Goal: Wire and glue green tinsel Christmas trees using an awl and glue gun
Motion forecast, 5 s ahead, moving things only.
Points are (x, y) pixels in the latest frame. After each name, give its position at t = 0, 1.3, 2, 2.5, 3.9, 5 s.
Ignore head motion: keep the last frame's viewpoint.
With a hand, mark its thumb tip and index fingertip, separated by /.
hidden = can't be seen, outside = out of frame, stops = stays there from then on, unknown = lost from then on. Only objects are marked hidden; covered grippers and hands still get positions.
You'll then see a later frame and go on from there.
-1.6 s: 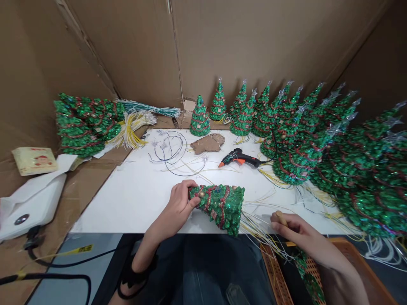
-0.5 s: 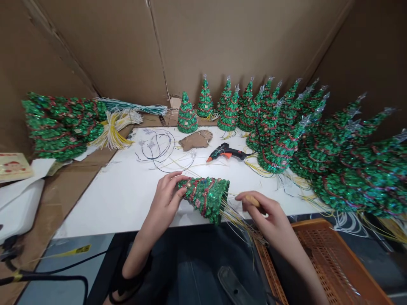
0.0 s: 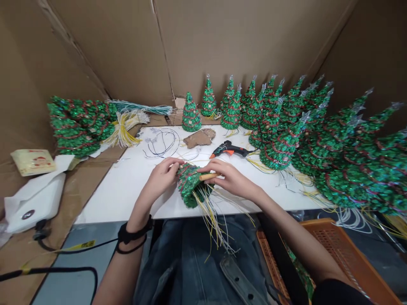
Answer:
green tinsel Christmas tree with wires: (192, 182) (186, 188) (195, 183) (194, 188) (197, 191) (184, 178)
wooden-handled awl: (210, 176) (204, 185) (215, 248) (227, 235) (237, 241) (246, 162)
left hand: (180, 164)/(185, 165) (181, 167)/(186, 166) (181, 166)/(185, 167) (186, 170)/(182, 171) (186, 174)/(185, 171) (188, 201)/(195, 196)
right hand: (206, 181)/(197, 175) (199, 188)/(191, 181) (206, 235)/(217, 241) (222, 224)/(226, 235) (222, 227)/(232, 239) (247, 172)/(249, 161)

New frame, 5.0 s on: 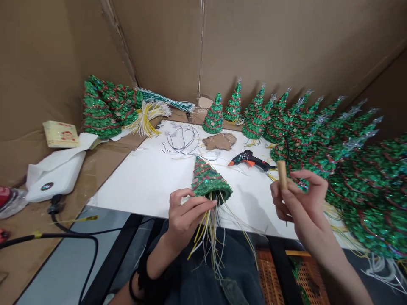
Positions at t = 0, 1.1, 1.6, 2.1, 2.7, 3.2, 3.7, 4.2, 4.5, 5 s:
green tinsel Christmas tree with wires: (207, 181) hidden hidden (198, 195) (198, 192) (197, 192) (196, 192) (183, 181) stops
wooden-handled awl: (283, 180) (214, 157) (216, 166) (217, 165) (217, 165) (217, 165) (217, 165) (244, 166) (226, 165) (210, 174)
right hand: (284, 191)/(287, 179) (211, 151)/(213, 158) (213, 159)/(216, 168) (213, 161)/(217, 169) (214, 162)/(216, 170) (211, 162)/(214, 170) (211, 161)/(214, 170) (246, 166)/(237, 163) (226, 166)/(227, 166) (211, 174)/(212, 176)

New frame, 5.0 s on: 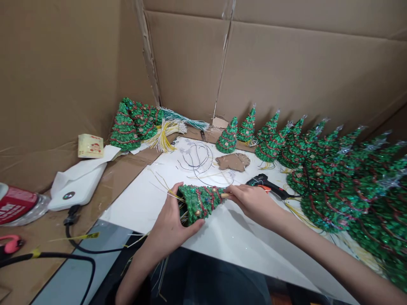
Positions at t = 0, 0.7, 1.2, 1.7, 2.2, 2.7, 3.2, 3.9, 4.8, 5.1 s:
green tinsel Christmas tree with wires: (200, 201) (201, 198) (201, 197) (200, 197) (202, 203) (202, 204) (211, 214) (222, 204) (211, 198) (212, 199)
wooden-handled awl: (226, 196) (225, 194) (226, 193) (226, 197) (264, 193) (280, 228) (241, 225) (234, 202) stops
left hand: (200, 216)/(182, 182) (200, 212)/(182, 180) (202, 215)/(183, 179) (198, 210)/(188, 176) (190, 201)/(191, 175) (185, 196)/(197, 173) (208, 232)/(220, 200) (225, 213)/(212, 196) (214, 178)/(217, 178) (214, 177)/(213, 181)
right hand: (228, 196)/(228, 198) (244, 197)/(233, 199) (244, 194)/(234, 197) (244, 199)/(234, 201) (266, 202)/(258, 186) (282, 226)/(277, 223) (247, 231)/(242, 224) (241, 205)/(240, 206) (238, 204)/(237, 204) (239, 205)/(240, 207)

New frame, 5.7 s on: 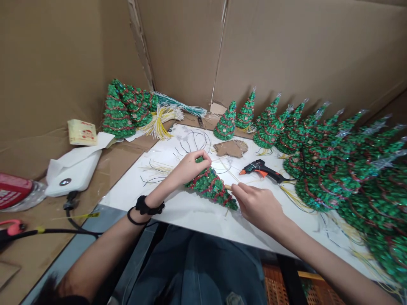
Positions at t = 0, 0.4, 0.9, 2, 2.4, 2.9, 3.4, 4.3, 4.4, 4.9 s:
right hand: (240, 194)/(235, 197) (238, 192)/(236, 195) (237, 188)/(236, 192) (220, 197)/(229, 189) (221, 198)/(231, 189) (221, 198)/(232, 191) (234, 190)/(233, 190) (235, 186)/(231, 188) (236, 185)/(232, 189) (242, 188)/(233, 190)

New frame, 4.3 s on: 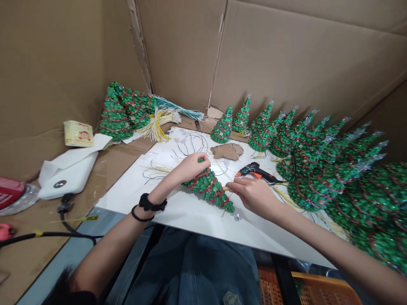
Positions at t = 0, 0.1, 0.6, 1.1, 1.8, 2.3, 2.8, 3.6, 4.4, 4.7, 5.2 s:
green tinsel Christmas tree with wires: (207, 186) (207, 186) (208, 186) (207, 187) (206, 189) (212, 192) (217, 187) (231, 182) (234, 190) stops
wooden-handled awl: (227, 188) (226, 188) (227, 190) (227, 190) (245, 181) (298, 207) (304, 250) (300, 245) (296, 234) (294, 222) (285, 231)
left hand: (209, 163)/(210, 168) (208, 163)/(209, 168) (208, 164)/(209, 169) (208, 164)/(208, 170) (205, 167)/(205, 172) (211, 206)/(215, 186) (226, 198)/(218, 176) (241, 192)/(221, 172) (232, 194)/(234, 174) (230, 194)/(235, 177) (229, 195)/(233, 176)
right hand: (232, 188)/(228, 190) (233, 187)/(229, 190) (238, 189)/(230, 192) (235, 191)/(229, 196) (247, 180)/(240, 190) (298, 204)/(283, 203) (276, 219)/(267, 223) (276, 215)/(254, 222) (269, 201)/(255, 226) (269, 192)/(257, 221) (258, 191)/(249, 223)

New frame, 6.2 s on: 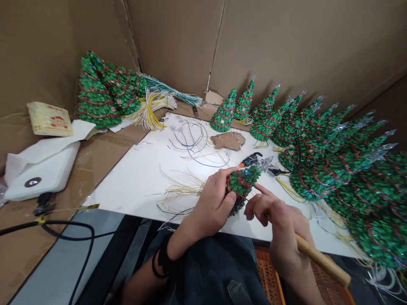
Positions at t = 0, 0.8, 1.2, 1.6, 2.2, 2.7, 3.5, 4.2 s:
wooden-handled awl: (308, 249) (332, 236) (325, 221) (318, 223) (329, 234) (317, 217) (323, 224) (288, 279)
left hand: (235, 192)/(241, 171) (236, 197)/(241, 170) (235, 196)/(241, 171) (238, 197)/(243, 173) (237, 197)/(242, 172) (238, 197)/(244, 172) (238, 197)/(243, 172) (246, 194)/(245, 168)
right hand: (277, 198)/(263, 229) (295, 195)/(278, 230) (280, 184)/(276, 222) (278, 186)/(273, 221) (285, 192)/(277, 227) (279, 185)/(276, 221) (277, 188)/(276, 224) (260, 222)/(259, 248)

